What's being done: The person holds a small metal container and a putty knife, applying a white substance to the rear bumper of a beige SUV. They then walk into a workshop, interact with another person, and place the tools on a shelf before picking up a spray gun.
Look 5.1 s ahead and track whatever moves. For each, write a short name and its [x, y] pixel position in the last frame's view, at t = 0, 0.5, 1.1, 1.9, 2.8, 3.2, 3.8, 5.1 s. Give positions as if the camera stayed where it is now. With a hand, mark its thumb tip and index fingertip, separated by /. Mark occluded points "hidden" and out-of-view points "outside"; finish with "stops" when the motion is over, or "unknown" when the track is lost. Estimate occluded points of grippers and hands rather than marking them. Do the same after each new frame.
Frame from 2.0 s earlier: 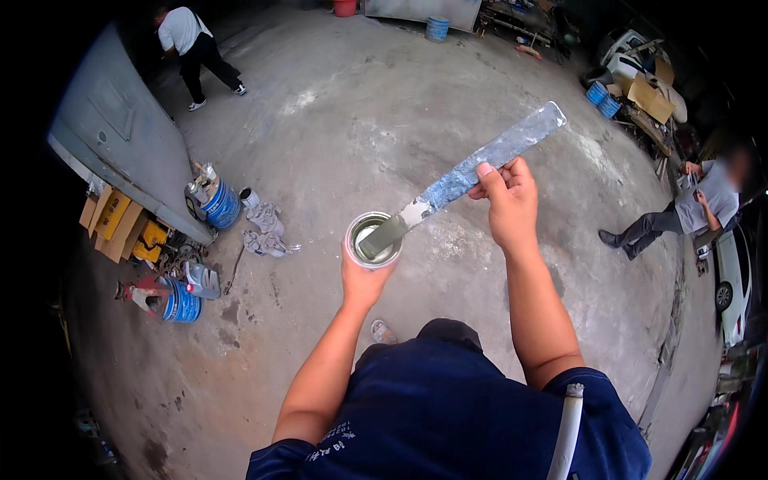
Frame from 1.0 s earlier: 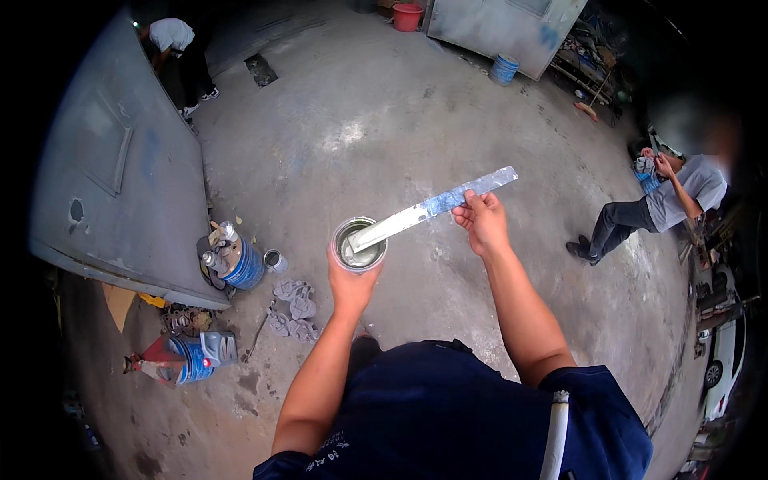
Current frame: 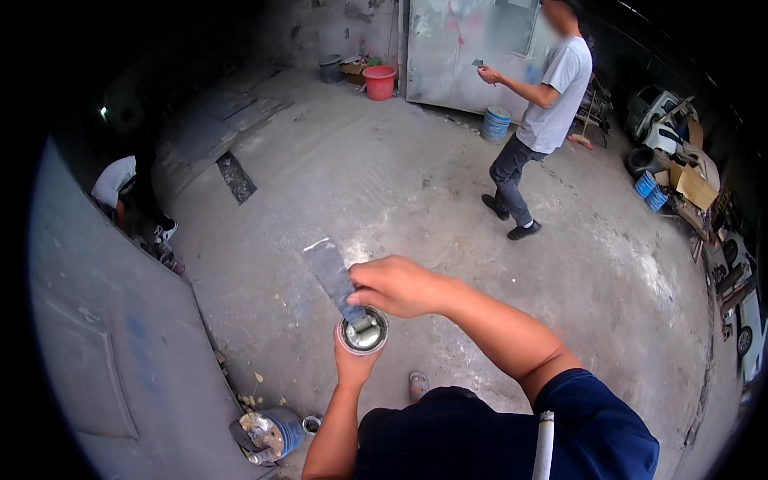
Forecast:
small clear cup of green paint: [362, 331] [304, 228] [245, 162] [235, 110] [221, 112] [182, 138] [147, 164] [121, 177]
long flat paint-stained metal stirring blade: [341, 288] [261, 205] [210, 157] [206, 108] [196, 122] [159, 150] [126, 176] [99, 185]
small folded gray-green sandpaper with yellow back: [478, 64] hidden hidden [306, 52] [235, 80] [185, 111] [144, 133] [130, 146]
left hand: [385, 337]/[353, 315] [320, 236]/[297, 220] [257, 161]/[238, 162] [244, 108]/[228, 111] [229, 109]/[215, 114] [189, 133]/[176, 141] [154, 158]/[141, 170] [126, 172]/[116, 181]
right hand: [353, 302]/[364, 287] [316, 163]/[316, 164] [347, 95]/[351, 94] [309, 46]/[310, 39] [240, 82]/[242, 79] [191, 116]/[193, 114] [149, 139]/[151, 138] [135, 148]/[136, 149]

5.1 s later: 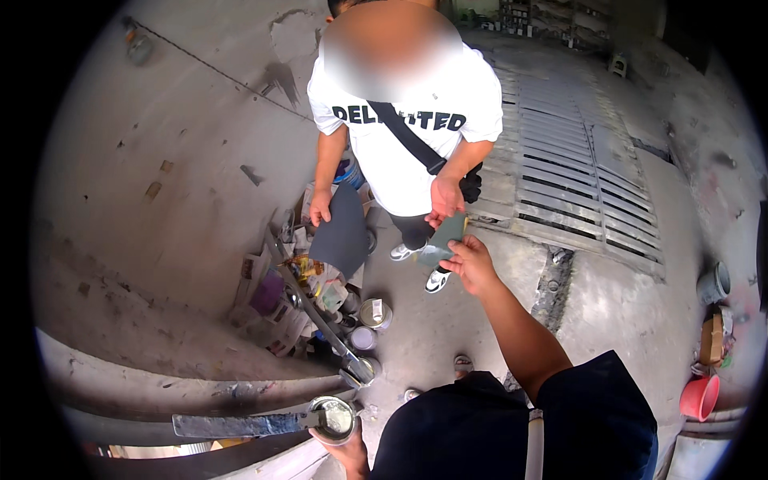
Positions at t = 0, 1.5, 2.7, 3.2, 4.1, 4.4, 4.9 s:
small clear cup of green paint: [332, 420] [311, 390] [318, 383] [317, 380] [319, 374] [323, 379] [336, 392]
long flat paint-stained metal stirring blade: [251, 426] [238, 410] [240, 401] [240, 396] [238, 393] [243, 405] [260, 433]
small folded gray-green sandpaper with yellow back: [442, 239] [414, 204] [414, 204] [414, 204] [414, 204] [414, 204] hidden
left hand: [357, 417]/[314, 412] [335, 387]/[291, 386] [341, 372]/[294, 380] [340, 373]/[294, 374] [344, 366]/[296, 369] [348, 372]/[299, 380] [358, 379]/[313, 396]
right hand: [451, 242]/[454, 245] [358, 227]/[354, 220] [402, 253]/[402, 227] [408, 243]/[410, 210] [391, 271]/[391, 265] [372, 282]/[369, 280] [404, 314]/[401, 313]

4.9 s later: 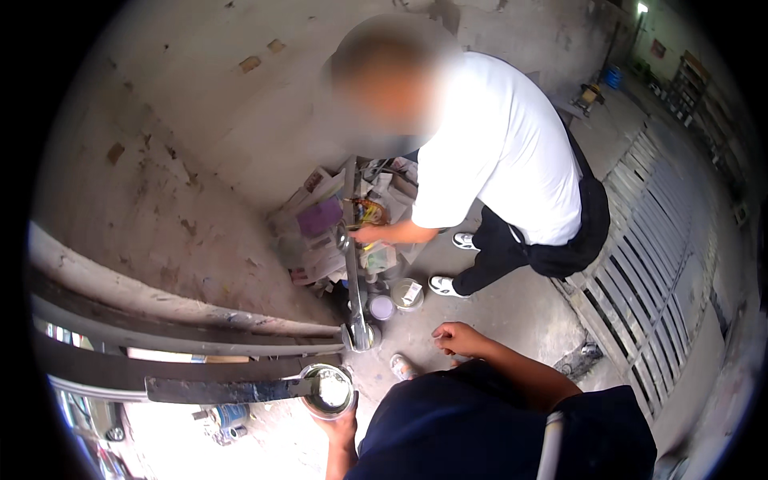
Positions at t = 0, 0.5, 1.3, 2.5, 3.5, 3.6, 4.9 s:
small clear cup of green paint: [328, 391] [339, 416] [332, 449] [350, 451] [334, 479] [334, 477] [351, 473]
long flat paint-stained metal stirring blade: [234, 391] [249, 439] [258, 459] [273, 469] outside outside outside
left hand: [356, 394]/[304, 380] [368, 413]/[316, 406] [356, 450]/[310, 441] [372, 449]/[333, 448] [356, 472]/[316, 470] [356, 470]/[316, 468] [373, 472]/[332, 471]
right hand: [435, 344]/[433, 337] [442, 357]/[437, 353] [426, 388]/[428, 384] [437, 367]/[441, 367] [412, 402]/[414, 398] [416, 402]/[418, 398] [309, 479]/[291, 466]

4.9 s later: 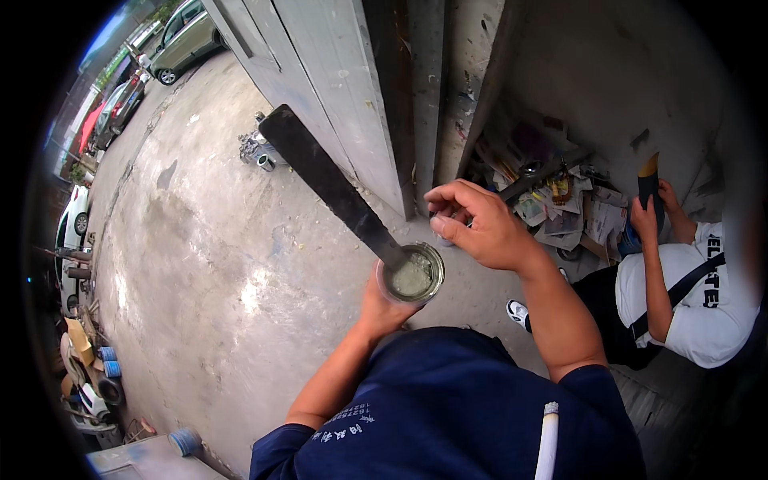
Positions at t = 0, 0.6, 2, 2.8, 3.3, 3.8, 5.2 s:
small clear cup of green paint: [412, 274] [340, 248] [295, 240] [289, 240] [291, 237] [290, 238] [310, 216]
long flat paint-stained metal stirring blade: [340, 196] [279, 163] [345, 177] [340, 157] [362, 145] [370, 144] [385, 143]
left hand: [427, 295]/[400, 253] [357, 262]/[329, 227] [317, 242]/[281, 230] [311, 242]/[278, 228] [314, 240]/[283, 225] [313, 241]/[280, 226] [334, 222]/[303, 201]
right hand: [439, 226]/[435, 200] [282, 187]/[296, 173] [363, 149]/[367, 151] [357, 127]/[361, 129] [383, 118]/[386, 121] [395, 116]/[397, 119] [415, 121]/[417, 124]

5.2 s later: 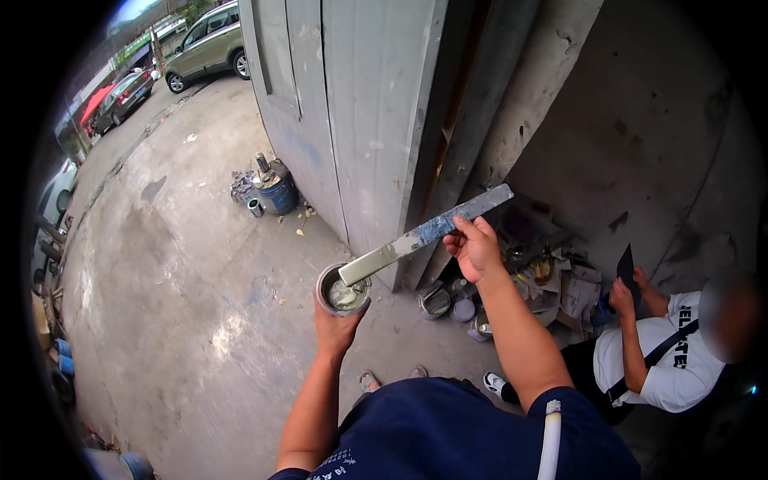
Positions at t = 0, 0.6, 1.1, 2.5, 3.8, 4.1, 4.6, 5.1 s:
small clear cup of green paint: [343, 290] [351, 278] [356, 276] [353, 286] [339, 296] [334, 297] [343, 288] [348, 287]
long flat paint-stained metal stirring blade: [426, 233] [438, 222] [452, 234] [417, 265] [425, 267] [447, 260] [435, 261] [437, 254]
left hand: [368, 301]/[337, 274] [374, 290]/[342, 262] [379, 286]/[348, 261] [377, 298]/[347, 272] [364, 308]/[333, 281] [358, 308]/[327, 282] [365, 300]/[336, 274] [372, 298]/[341, 272]
right hand: [458, 217]/[458, 220] [471, 208]/[471, 212] [468, 229]/[461, 224] [445, 261]/[441, 250] [455, 261]/[452, 250] [474, 256]/[471, 246] [463, 255]/[459, 247] [471, 247]/[465, 239]

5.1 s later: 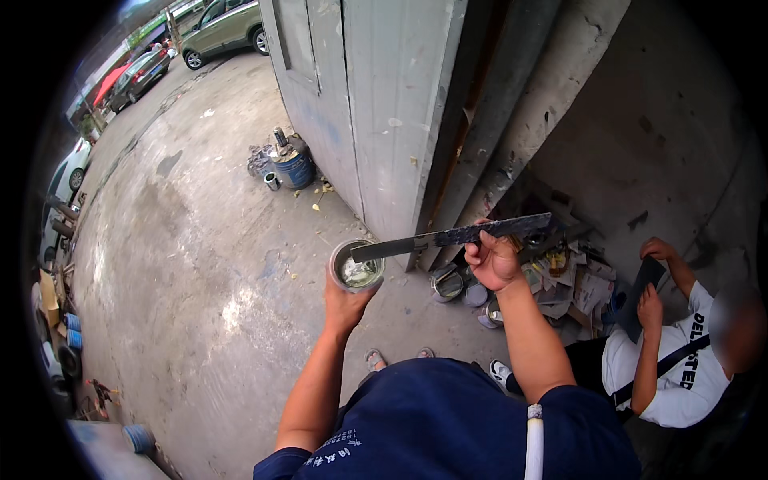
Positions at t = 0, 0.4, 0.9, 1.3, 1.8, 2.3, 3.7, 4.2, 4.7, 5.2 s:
small clear cup of green paint: [356, 266] [357, 266] [356, 272] [369, 271] [360, 277] [364, 277] [366, 271] [366, 265] [375, 268] [390, 265]
long flat paint-stained metal stirring blade: [450, 238] [450, 245] [470, 247] [424, 258] [452, 256] [433, 261] [425, 259] [458, 249] [463, 261] [456, 255]
left hand: [380, 280]/[350, 251] [379, 279]/[349, 250] [377, 286]/[347, 257] [391, 288]/[365, 258] [382, 291]/[353, 260] [386, 291]/[357, 259] [389, 286]/[365, 255] [390, 280]/[360, 248] [395, 282]/[369, 250] [411, 281]/[382, 248]
right hand: [486, 233]/[480, 223] [487, 240]/[481, 231] [500, 247]/[498, 235] [458, 254]/[454, 243] [482, 252]/[480, 244] [464, 258]/[462, 249] [463, 255]/[459, 242] [496, 250]/[496, 236] [497, 263]/[496, 250] [491, 255]/[490, 243]

